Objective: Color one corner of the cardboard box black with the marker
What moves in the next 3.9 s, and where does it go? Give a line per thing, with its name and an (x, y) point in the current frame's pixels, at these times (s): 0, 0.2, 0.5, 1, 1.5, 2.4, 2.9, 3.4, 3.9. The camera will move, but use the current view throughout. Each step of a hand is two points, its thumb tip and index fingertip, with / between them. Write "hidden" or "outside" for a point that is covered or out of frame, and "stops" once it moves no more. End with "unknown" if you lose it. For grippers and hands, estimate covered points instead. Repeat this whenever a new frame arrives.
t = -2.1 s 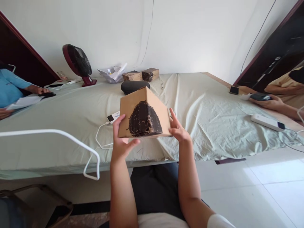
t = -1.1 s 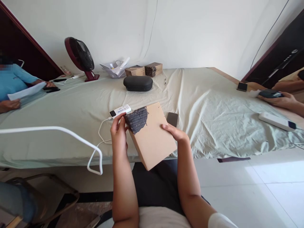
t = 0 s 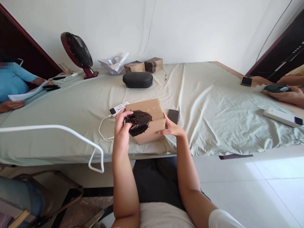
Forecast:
cardboard box with a black corner: (145, 120) (145, 120) (146, 120) (145, 120) (145, 119) (154, 119) (155, 118) (146, 115) (145, 115)
left hand: (131, 123)/(131, 113) (132, 124)/(133, 114) (132, 121)/(127, 107) (133, 122)/(124, 107) (133, 121)/(125, 106) (127, 121)/(131, 107) (140, 127)/(139, 115) (133, 119)/(128, 111) (132, 118)/(126, 112)
right hand: (157, 133)/(156, 107) (157, 134)/(156, 106) (157, 133)/(157, 106) (157, 134)/(157, 106) (158, 133)/(157, 106) (166, 120)/(161, 112) (167, 121)/(163, 111) (164, 115)/(165, 104) (164, 122)/(179, 112)

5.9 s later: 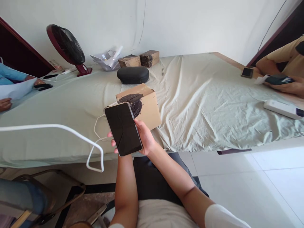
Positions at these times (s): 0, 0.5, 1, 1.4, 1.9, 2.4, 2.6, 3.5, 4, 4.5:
cardboard box with a black corner: hidden hidden hidden (122, 109) (124, 103) (114, 101) (99, 101) (114, 100) (138, 111) (135, 113)
smartphone: (123, 129) (118, 131) (141, 117) (166, 115) (170, 111) (169, 111) (169, 111) (178, 105) stops
right hand: (132, 116)/(111, 124) (129, 116)/(109, 127) (151, 106)/(142, 110) (168, 111)/(168, 106) (154, 122)/(161, 97) (154, 123)/(161, 111) (161, 121)/(166, 112) (153, 124)/(155, 102) (163, 126)/(167, 98) (167, 125)/(173, 93)

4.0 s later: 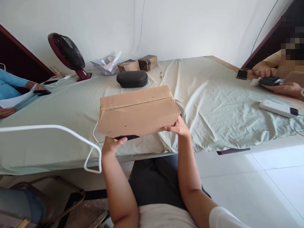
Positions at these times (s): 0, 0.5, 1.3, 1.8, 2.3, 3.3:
cardboard box with a black corner: (139, 113) (136, 116) (141, 123) (145, 127) (137, 120) (138, 115)
right hand: (163, 128)/(166, 101) (167, 127)/(172, 95) (167, 135)/(165, 97) (161, 127)/(161, 99) (172, 132)/(166, 97) (164, 124)/(165, 99)

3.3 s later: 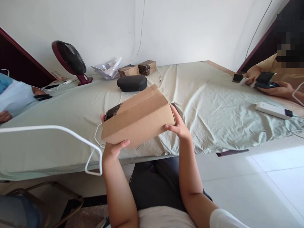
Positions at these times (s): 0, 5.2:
right hand: (164, 126)/(165, 102) (154, 107)/(153, 107)

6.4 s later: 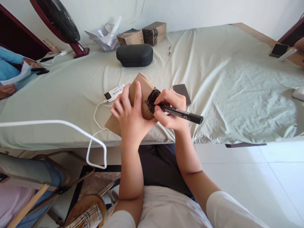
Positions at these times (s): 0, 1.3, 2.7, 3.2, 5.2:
cardboard box with a black corner: (137, 103) (124, 103) (124, 105) (126, 105) (133, 104)
black marker: (181, 114) (160, 97) hidden (159, 89) (165, 95)
left hand: (156, 110)/(139, 83) (133, 112)/(100, 85) (132, 114)/(98, 90) (132, 113)/(99, 89) (141, 113)/(106, 92)
right hand: (158, 108)/(159, 110) (165, 102)/(163, 99) unknown

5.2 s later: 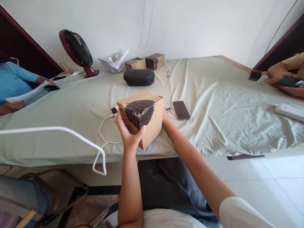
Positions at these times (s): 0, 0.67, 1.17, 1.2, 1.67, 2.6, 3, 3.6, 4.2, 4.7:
cardboard box with a black corner: (142, 118) (139, 116) (132, 117) (131, 117) (146, 112) (149, 111) (153, 111) (157, 121) (144, 129) (141, 126)
left hand: (148, 126)/(119, 108) (146, 122)/(119, 106) (112, 119)/(106, 110) unknown
right hand: (152, 112)/(155, 113) (155, 109)/(154, 110) (163, 118)/(148, 105) (163, 119)/(149, 103) (168, 123)/(166, 99) unknown

